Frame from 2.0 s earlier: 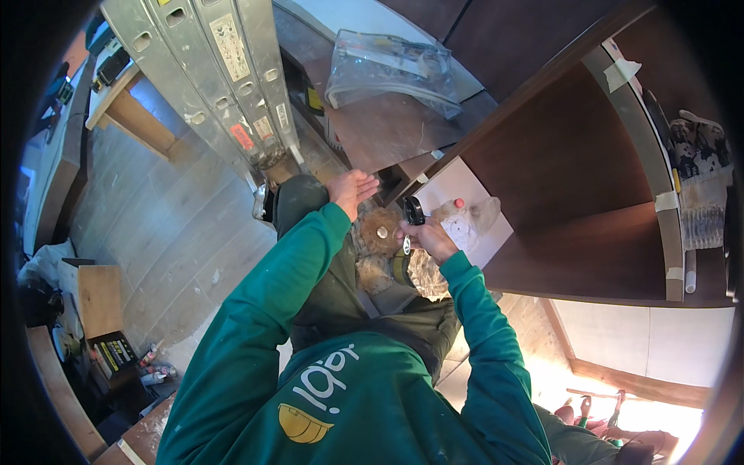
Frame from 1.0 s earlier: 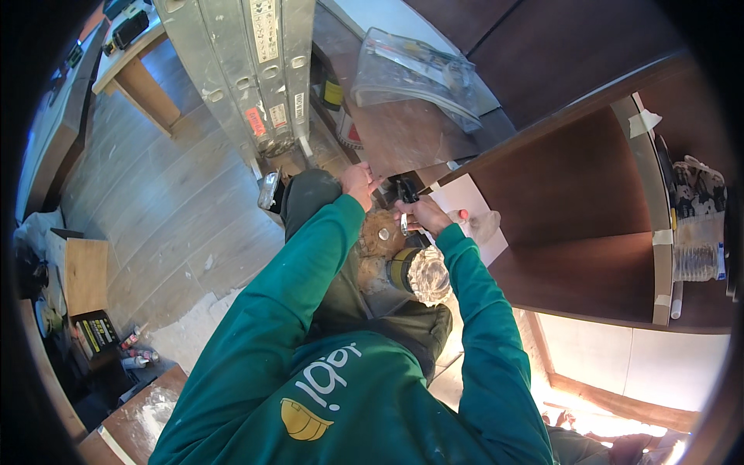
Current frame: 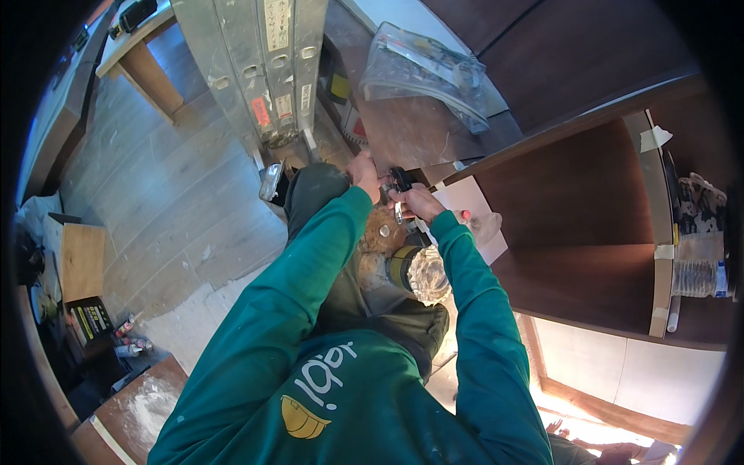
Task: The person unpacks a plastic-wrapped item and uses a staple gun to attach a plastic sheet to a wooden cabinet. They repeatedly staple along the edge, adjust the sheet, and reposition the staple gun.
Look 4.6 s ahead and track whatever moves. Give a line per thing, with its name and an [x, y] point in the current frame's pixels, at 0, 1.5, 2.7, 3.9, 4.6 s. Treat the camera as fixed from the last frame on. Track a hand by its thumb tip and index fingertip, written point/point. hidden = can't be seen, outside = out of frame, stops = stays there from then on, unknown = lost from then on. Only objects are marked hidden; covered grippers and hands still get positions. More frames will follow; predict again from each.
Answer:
black and silver staple gun: [400, 184] [397, 175] [400, 174] [403, 182] [415, 195]
left hand: [368, 149]/[381, 154] [373, 149]/[382, 151] [372, 150]/[390, 151] [383, 154]/[399, 153] [385, 156]/[405, 156]
right hand: [390, 192]/[390, 198] [387, 182]/[391, 192] [387, 179]/[394, 194] [396, 196]/[396, 195] [405, 207]/[401, 202]

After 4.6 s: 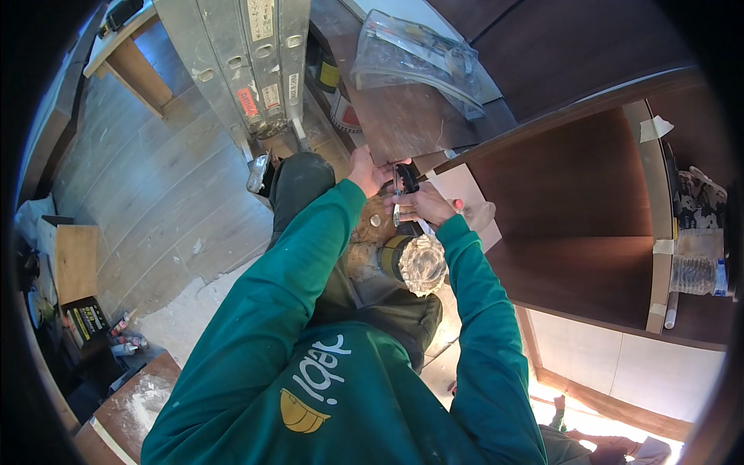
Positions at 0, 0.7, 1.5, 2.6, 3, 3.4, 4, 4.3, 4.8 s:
black and silver staple gun: [405, 184] [402, 199] [409, 181] [400, 168] [398, 160] stops
left hand: [373, 144]/[394, 145] [375, 163]/[407, 175] [364, 151]/[384, 158] [363, 145]/[367, 153] [366, 145]/[368, 153] stops
right hand: [394, 197]/[390, 191] [400, 213]/[390, 209] [399, 195]/[401, 189] [394, 181]/[397, 179] [395, 173]/[397, 177] [402, 183]/[393, 177] stops

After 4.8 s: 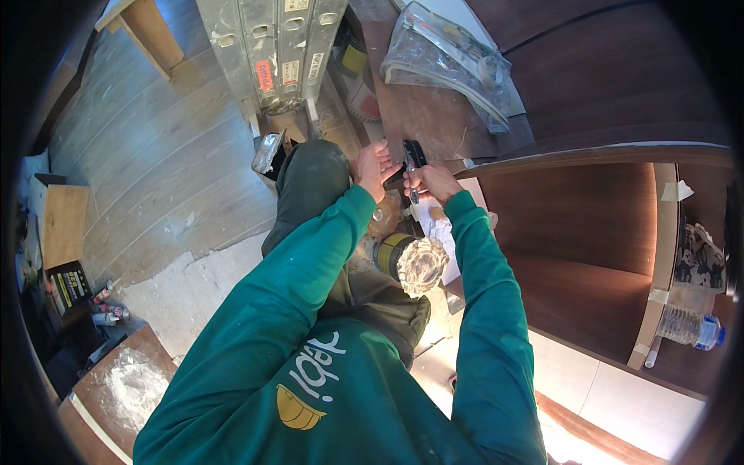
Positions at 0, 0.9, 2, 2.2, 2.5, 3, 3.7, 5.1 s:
black and silver staple gun: [414, 160] [414, 161] [441, 240] [435, 262] [432, 272] [427, 263] [400, 184] [399, 179]
left hand: [383, 139]/[389, 146] [384, 138]/[388, 147] [362, 158]/[366, 143] [361, 169]/[366, 152] [375, 194]/[383, 188] [374, 152]/[380, 157] [391, 125]/[385, 127] [389, 124]/[386, 126]
right hand: [411, 182]/[406, 178] [397, 172]/[405, 179] [432, 251]/[426, 242] [425, 269]/[421, 261] [422, 277]/[418, 269] [416, 270]/[413, 262] [388, 201]/[392, 201] [389, 196]/[396, 200]

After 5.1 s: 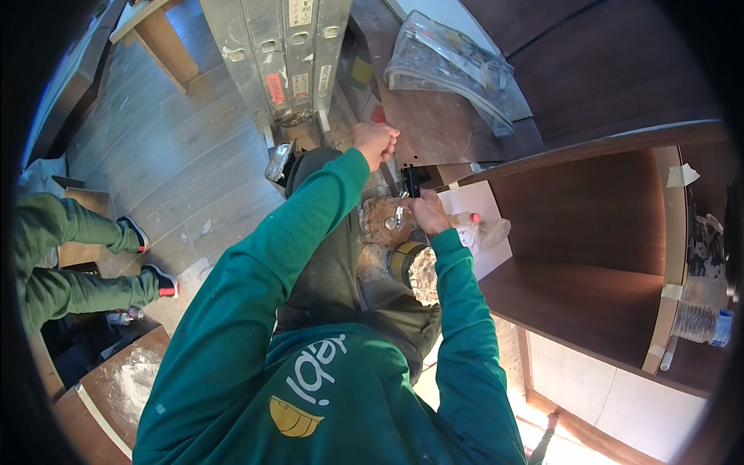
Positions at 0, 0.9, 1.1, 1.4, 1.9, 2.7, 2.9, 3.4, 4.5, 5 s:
black and silver staple gun: [409, 186] [415, 186] [415, 187] [415, 187] [415, 178] [412, 169] [410, 168] [416, 170] [427, 196] [451, 234]
left hand: [398, 132]/[395, 134] [401, 131]/[397, 132] [401, 131]/[397, 134] [401, 131]/[397, 133] [402, 131]/[398, 133] [402, 134]/[397, 138] [401, 130]/[397, 137] [387, 138]/[406, 152] [395, 145]/[414, 149] [414, 186]/[429, 206]
right hand: [399, 202]/[407, 207] [406, 203]/[404, 204] [408, 205]/[407, 207] [409, 208]/[414, 206] [407, 192]/[408, 195] [399, 179]/[403, 190] [397, 178]/[403, 193] [398, 182]/[406, 192] [417, 211]/[412, 206] [443, 255]/[427, 236]

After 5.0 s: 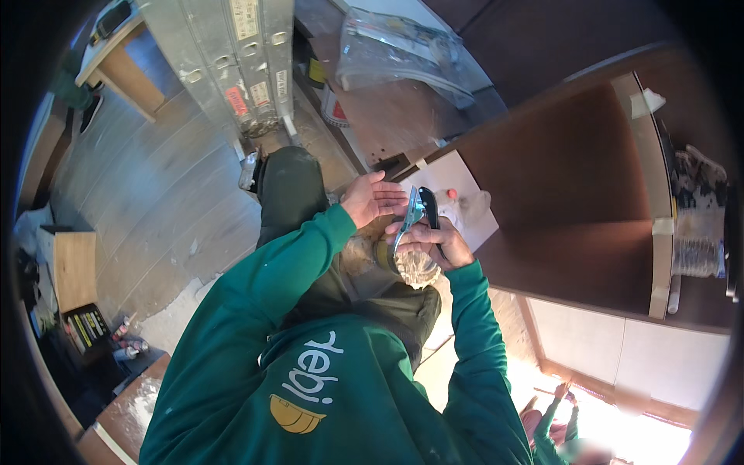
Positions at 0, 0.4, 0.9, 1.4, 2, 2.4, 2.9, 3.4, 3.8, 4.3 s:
black and silver staple gun: [422, 209] [435, 254] [436, 269] [441, 276] [451, 275] [450, 260] [438, 263] [442, 253] [415, 247] [420, 252]
left hand: [381, 171]/[399, 187] [427, 221]/[435, 241] [434, 243]/[443, 255] [426, 261]/[423, 283] [434, 266]/[433, 283] [429, 257]/[426, 274] [418, 253]/[411, 270] [378, 231]/[385, 223] [380, 208]/[382, 204] [382, 149]/[388, 142]
right hand: [416, 230]/[399, 216] [428, 276]/[414, 265] [439, 276]/[432, 281] [449, 283]/[442, 286] [455, 282]/[441, 293] [450, 268]/[440, 279] [442, 267]/[437, 279] [433, 257]/[442, 253] [405, 258]/[422, 243] [414, 262]/[433, 249]

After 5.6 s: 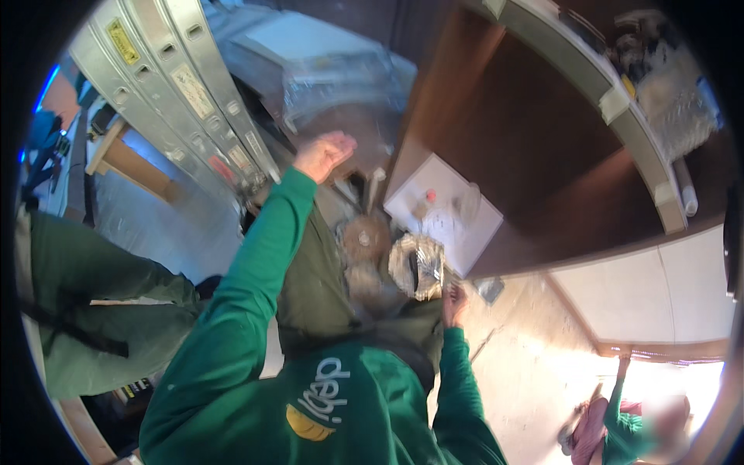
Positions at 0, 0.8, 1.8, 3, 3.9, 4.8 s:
black and silver staple gun: [425, 272] [436, 266] [445, 284] [423, 276] [436, 274] [422, 273]
left hand: [333, 150]/[338, 135] [322, 153]/[327, 146] [368, 208]/[370, 211] [399, 278]/[392, 280] [341, 126]/[348, 120] [349, 124]/[362, 122]
right hand: [442, 288]/[449, 283] [445, 276]/[444, 271] [458, 296]/[448, 292] [431, 276]/[414, 267] [430, 276]/[426, 274] [411, 282]/[419, 274]

